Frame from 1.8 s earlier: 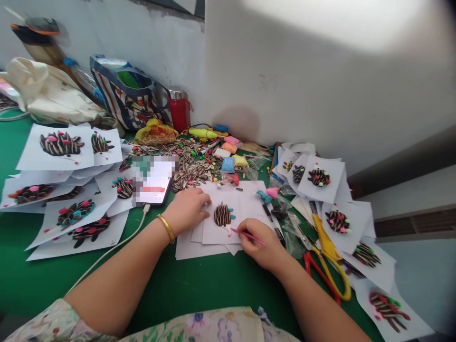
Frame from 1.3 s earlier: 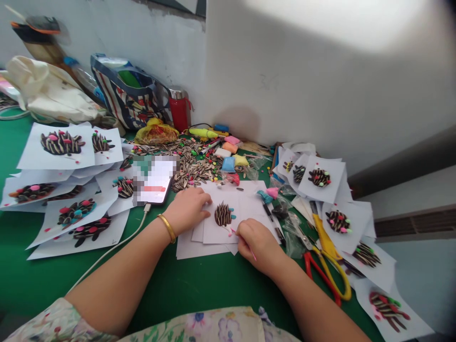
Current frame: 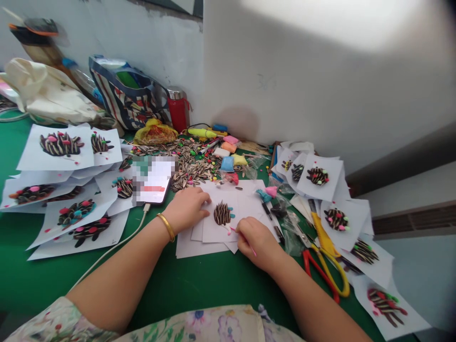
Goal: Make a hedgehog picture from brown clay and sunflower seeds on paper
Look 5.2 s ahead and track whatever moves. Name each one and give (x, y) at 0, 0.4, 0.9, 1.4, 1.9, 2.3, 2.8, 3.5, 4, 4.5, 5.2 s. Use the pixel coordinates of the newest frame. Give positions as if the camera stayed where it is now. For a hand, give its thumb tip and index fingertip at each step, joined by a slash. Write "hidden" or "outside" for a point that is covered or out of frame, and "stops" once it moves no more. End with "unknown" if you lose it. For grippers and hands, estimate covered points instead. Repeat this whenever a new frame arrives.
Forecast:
paper card with seed hedgehog and blue feet: (222, 216) (222, 216) (222, 216) (222, 216) (222, 216) (221, 215) (228, 208) (228, 204) (224, 198) (224, 197) (260, 195)
pink plastic clay tool: (244, 240) (244, 241) (248, 241) (258, 229) (258, 225) (250, 217) (266, 221) (273, 223) (252, 244) stops
left hand: (207, 212)/(209, 205) (207, 212)/(209, 205) (207, 213)/(209, 205) (207, 213)/(208, 205) (206, 213)/(208, 204) (205, 213)/(208, 204) (207, 190)/(205, 191) (218, 199)/(220, 200) (214, 193)/(212, 195) (213, 192)/(214, 193) (215, 187)/(221, 190)
right hand: (245, 236)/(241, 240) (246, 237)/(241, 240) (247, 236)/(242, 239) (247, 220)/(242, 217) (242, 217)/(243, 215) (238, 211)/(240, 210) (247, 208)/(250, 208) (251, 207)/(253, 206) (245, 223)/(235, 225) (250, 207)/(237, 208) (273, 219)/(267, 216)

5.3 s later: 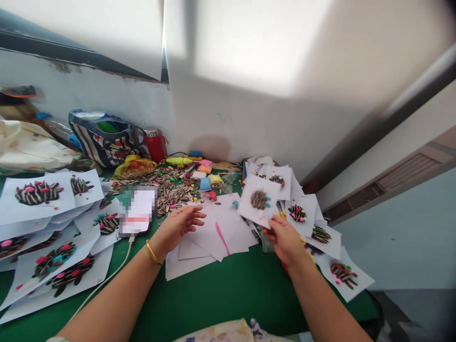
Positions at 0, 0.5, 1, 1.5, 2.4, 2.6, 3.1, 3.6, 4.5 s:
paper card with seed hedgehog and blue feet: (259, 200) (307, 209) stops
pink plastic clay tool: (222, 237) (222, 237) (222, 237) (226, 226) hidden hidden hidden hidden (243, 230)
black pen: (252, 227) (252, 227) (252, 227) (252, 227) (220, 233) (226, 227) (227, 220) (215, 236) (217, 233)
left hand: (195, 207)/(202, 208) (204, 220)/(204, 216) (213, 252)/(213, 222) (206, 244)/(210, 221) (205, 251)/(210, 223) (205, 251)/(209, 223) (205, 251)/(208, 222) (206, 251)/(208, 223) (199, 233)/(203, 223)
right hand: (265, 222)/(263, 219) (305, 224)/(309, 221) (234, 248)/(230, 236) (234, 232)/(228, 223) (231, 237)/(226, 231) (236, 233)/(232, 228) (232, 225)/(225, 211) (213, 227)/(208, 218) (216, 228)/(211, 221)

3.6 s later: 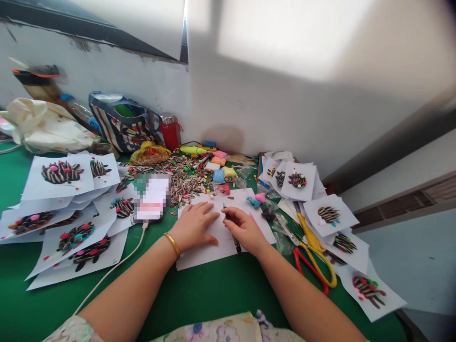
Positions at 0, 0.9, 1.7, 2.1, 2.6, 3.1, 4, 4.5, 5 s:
black pen: (234, 235) (234, 228) (219, 230) (213, 234) (214, 235) (214, 234) (214, 233) (213, 236) (217, 233)
left hand: (216, 244)/(220, 216) (210, 225)/(214, 216) stops
right hand: (226, 222)/(221, 211) (229, 223)/(224, 214) (219, 234)/(214, 232) (217, 237)/(213, 236) (217, 236)/(212, 236) (218, 234)/(214, 235) (220, 233)/(216, 234) (217, 237)/(212, 237) (221, 235)/(217, 237)

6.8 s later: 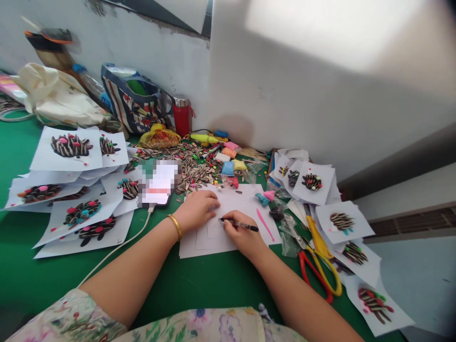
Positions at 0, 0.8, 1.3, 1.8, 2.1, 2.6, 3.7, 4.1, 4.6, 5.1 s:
black pen: (239, 224) (242, 223) (243, 223) (244, 224) (244, 224) (241, 222) (248, 214) (258, 215) (253, 222) (246, 225)
right hand: (226, 221)/(222, 220) (228, 220)/(224, 220) (231, 220)/(227, 219) (231, 222)/(227, 224) (232, 224)/(228, 226) (227, 220)/(222, 219) (237, 211)/(232, 208) (246, 213)/(242, 215) (241, 222)/(237, 224) (233, 225)/(229, 225)

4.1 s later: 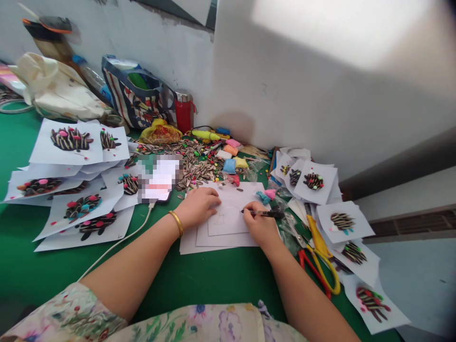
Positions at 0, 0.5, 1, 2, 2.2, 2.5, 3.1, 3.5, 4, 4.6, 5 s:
black pen: (259, 213) (254, 220) (247, 223) (261, 214) (260, 215) (253, 223) (243, 224) (244, 224) (242, 227) (241, 228) (255, 219)
right hand: (247, 210)/(243, 212) (242, 219)/(238, 221) (233, 222)/(229, 222) (250, 213)/(246, 215) (248, 212)/(244, 213) (239, 218)/(234, 215) (230, 221)/(224, 219) (230, 221)/(225, 218) (229, 225)/(222, 224) (228, 225)/(221, 225) (241, 215)/(237, 213)

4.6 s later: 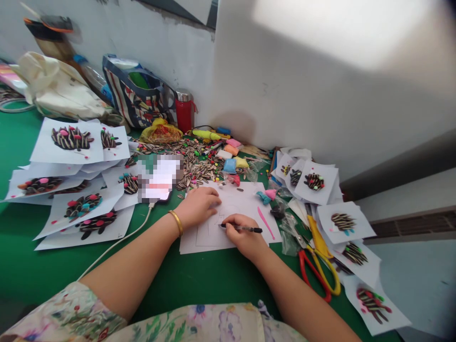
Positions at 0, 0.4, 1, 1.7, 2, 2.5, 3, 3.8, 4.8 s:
black pen: (241, 228) (255, 219) (259, 217) (252, 222) (252, 222) (252, 222) (252, 222) (253, 221) (257, 218)
right hand: (228, 225)/(221, 225) (241, 215)/(237, 213) (248, 215)/(244, 217) (239, 221)/(235, 223) (239, 221)/(235, 224) (239, 223)/(235, 226) (240, 222)/(236, 224) (241, 220)/(237, 223) (246, 218)/(241, 221)

